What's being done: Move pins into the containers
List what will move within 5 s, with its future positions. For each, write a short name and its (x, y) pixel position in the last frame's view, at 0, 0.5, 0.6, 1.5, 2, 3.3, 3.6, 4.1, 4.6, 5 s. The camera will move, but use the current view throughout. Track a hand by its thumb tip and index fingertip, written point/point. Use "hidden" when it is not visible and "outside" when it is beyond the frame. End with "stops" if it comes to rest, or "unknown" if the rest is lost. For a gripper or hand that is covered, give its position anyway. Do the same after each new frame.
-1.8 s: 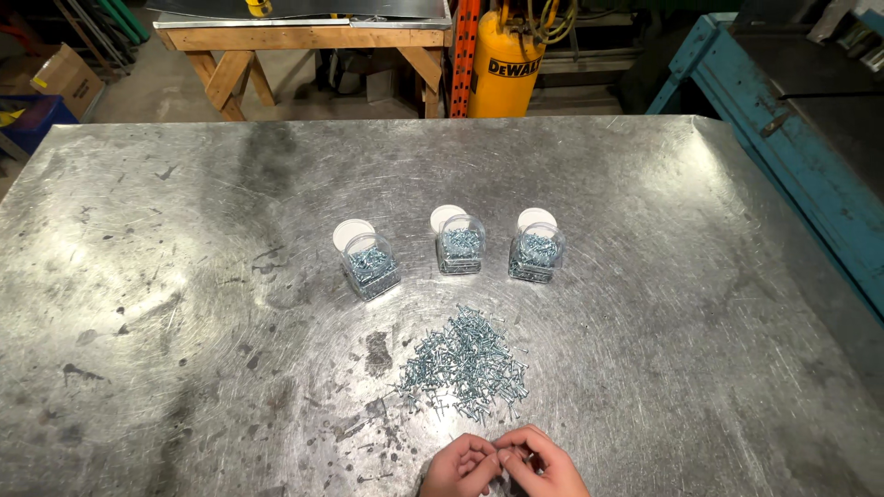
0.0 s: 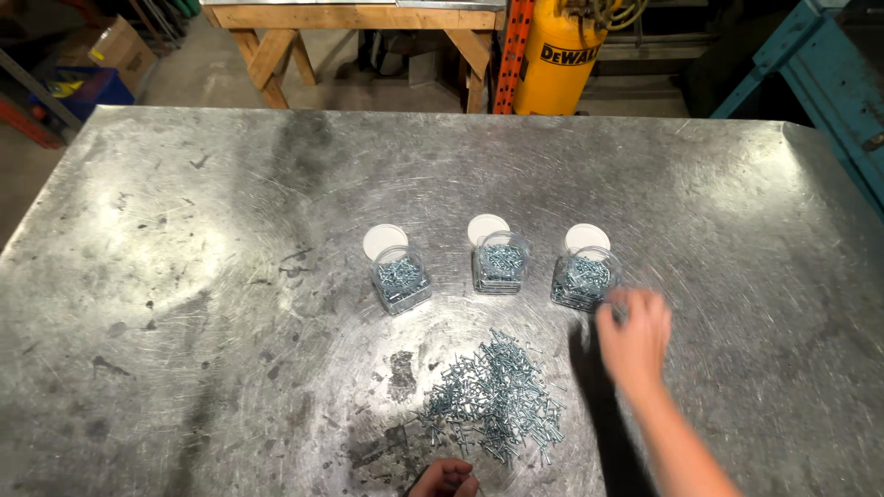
small silver pin: hidden (540, 449) (540, 449) (510, 486) (503, 489) (608, 274) hidden hidden hidden hidden
small silver pin: hidden hidden hidden hidden hidden hidden hidden (548, 479) (519, 478) (505, 483)
right hand: (605, 311)/(606, 304) (544, 462)/(555, 463) (543, 459)/(552, 462) (513, 491)/outside outside/(509, 489) (611, 276)/(606, 284) (609, 352)/(605, 356) (544, 486)/(557, 492) (524, 484)/(516, 463) (512, 486)/(514, 480)

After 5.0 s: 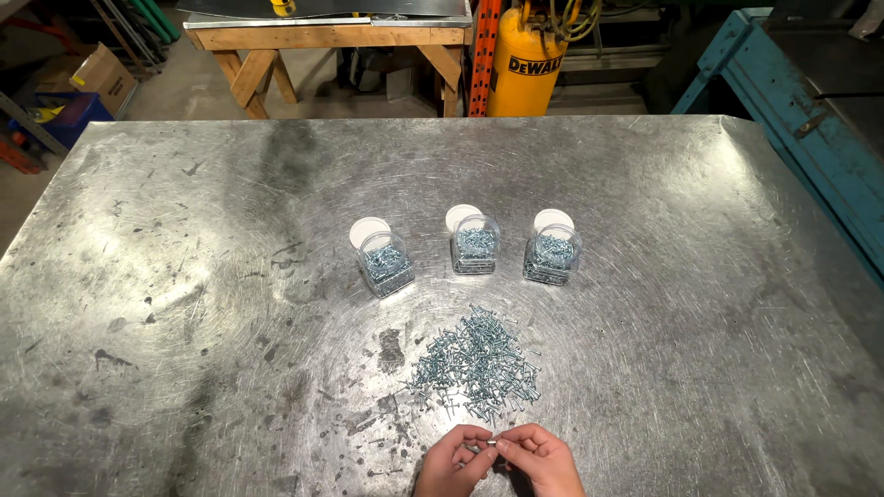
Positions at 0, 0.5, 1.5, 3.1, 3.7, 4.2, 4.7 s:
small silver pin: (493, 442) (492, 443) (491, 447) (390, 240) hidden hidden hidden
left hand: (492, 451)/(490, 438) (487, 451)/(486, 443) (483, 439)/(489, 462) (390, 242)/(389, 250) (436, 387)/(437, 386) stops

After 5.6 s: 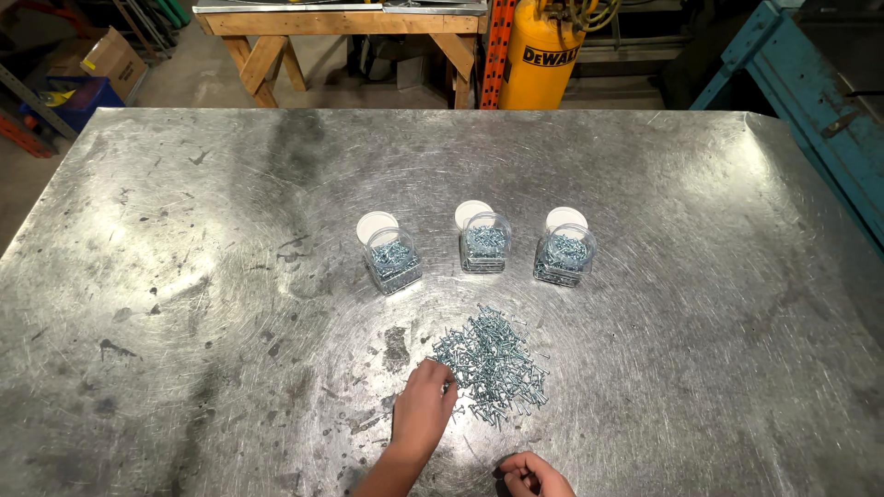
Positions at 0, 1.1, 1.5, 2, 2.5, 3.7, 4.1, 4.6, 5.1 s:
small silver pin: (453, 382) (497, 422) (499, 422) (483, 412) hidden hidden hidden hidden hidden
small silver pin: hidden hidden hidden hidden hidden hidden (454, 403) (490, 422) (494, 429)
left hand: (453, 386)/(452, 384) (495, 417)/(492, 416) (495, 413)/(489, 435) (479, 410)/(482, 409) (372, 247)/(382, 255) (413, 409)/(424, 404) (458, 412)/(461, 400) (482, 422)/(485, 414) (488, 424)/(489, 436)
right hand: (510, 475)/(499, 472) (501, 432)/(499, 430) (504, 431)/(503, 429) (507, 426)/(500, 420) (507, 450)/(497, 442) (506, 464)/(497, 455) (504, 457)/(496, 448) (500, 431)/(497, 425) (500, 435)/(502, 433)

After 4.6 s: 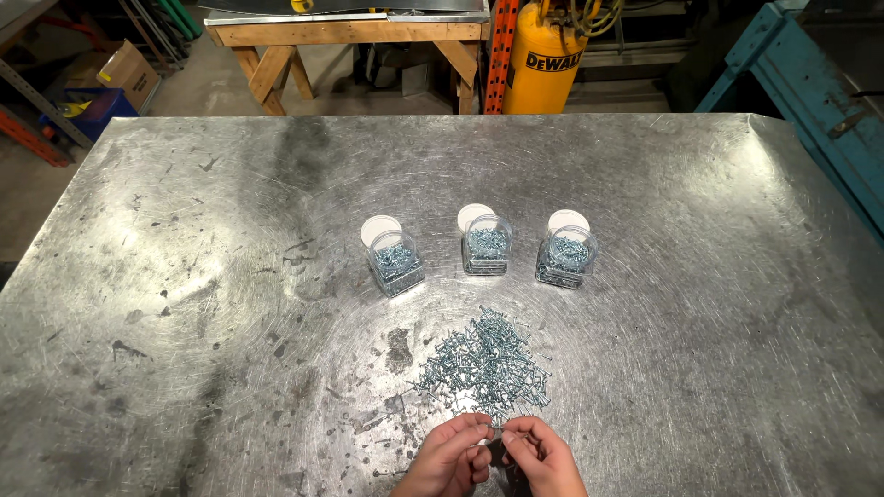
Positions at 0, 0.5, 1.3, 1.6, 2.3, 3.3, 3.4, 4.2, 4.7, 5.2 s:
small silver pin: (496, 429) (500, 436) (501, 435) (499, 436) (499, 437) (391, 248) (397, 248) hidden hidden hidden
small silver pin: hidden hidden hidden hidden hidden hidden hidden hidden (432, 407) (494, 445)
left hand: (488, 429)/(491, 421) (493, 431)/(494, 443) (497, 438)/(494, 435) (497, 443)/(494, 434) (499, 446)/(495, 437) (384, 253)/(387, 262) (390, 253)/(389, 265) (418, 395)/(417, 391) (437, 416)/(440, 405) (492, 456)/(492, 446)
right hand: (506, 438)/(503, 432) (506, 442)/(508, 440) (507, 446)/(507, 439) (505, 445)/(505, 438) (505, 445)/(505, 439) (499, 458)/(493, 451) (499, 459)/(491, 454) (506, 467)/(498, 460) (511, 469)/(499, 463) (499, 453)/(498, 444)

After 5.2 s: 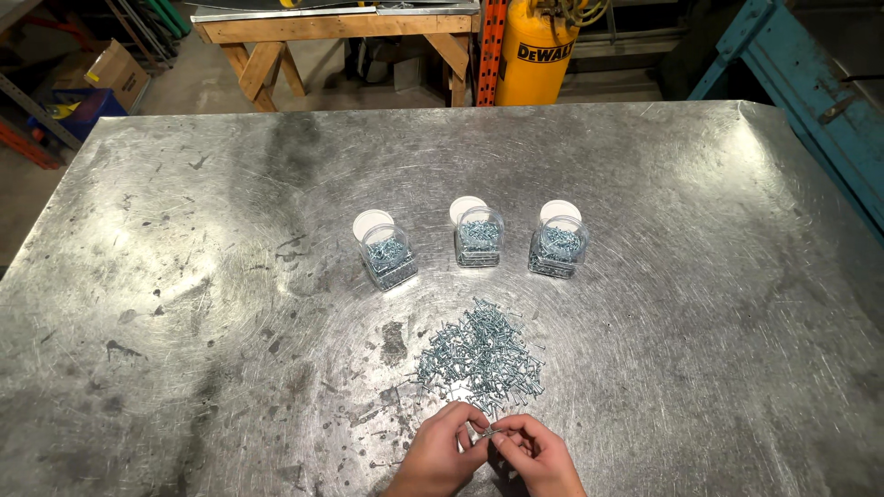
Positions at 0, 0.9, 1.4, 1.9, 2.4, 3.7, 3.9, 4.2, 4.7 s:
small silver pin: (489, 432) (500, 430) (498, 434) (508, 242) hidden hidden hidden hidden hidden
small silver pin: hidden hidden hidden hidden hidden (441, 369) (460, 407) (475, 417) (483, 420)
left hand: (487, 442)/(486, 432) (494, 431)/(492, 427) (491, 434)/(485, 430) (475, 443)/(467, 439) (442, 436)/(441, 437) (443, 381)/(443, 384) (464, 410)/(467, 409) (472, 425)/(474, 423) (478, 423)/(478, 415)
right hand: (495, 440)/(494, 431) (507, 436)/(505, 432) (503, 440)/(502, 441) (507, 245)/(508, 250) (492, 239)/(492, 236) (520, 484)/(510, 481) (501, 442)/(492, 434) (482, 426)/(471, 410) (487, 424)/(488, 424)

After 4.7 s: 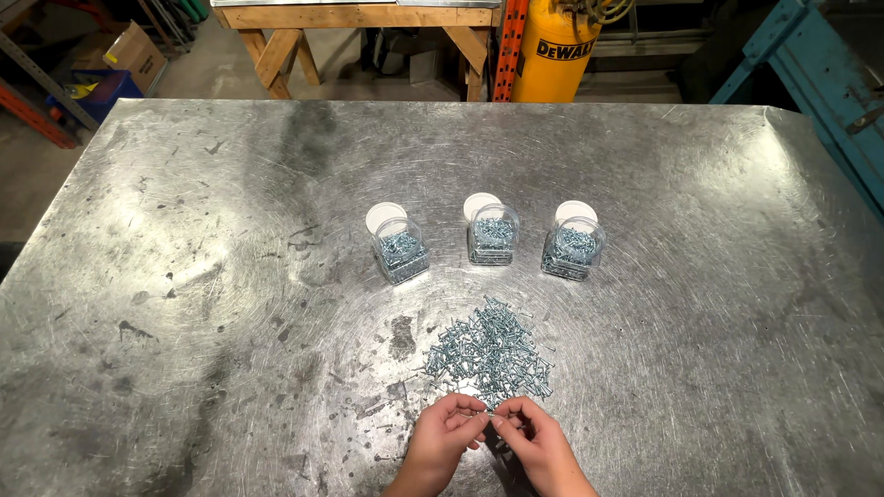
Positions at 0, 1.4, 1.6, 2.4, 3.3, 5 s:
small silver pin: (490, 416) (503, 213) hidden hidden hidden hidden
small silver pin: hidden hidden hidden (480, 351) (500, 410) (591, 233)
right hand: (495, 421)/(495, 420) (516, 221)/(512, 215) (523, 288)/(528, 285) (526, 457)/(523, 439) (507, 416)/(496, 407) (591, 241)/(591, 235)

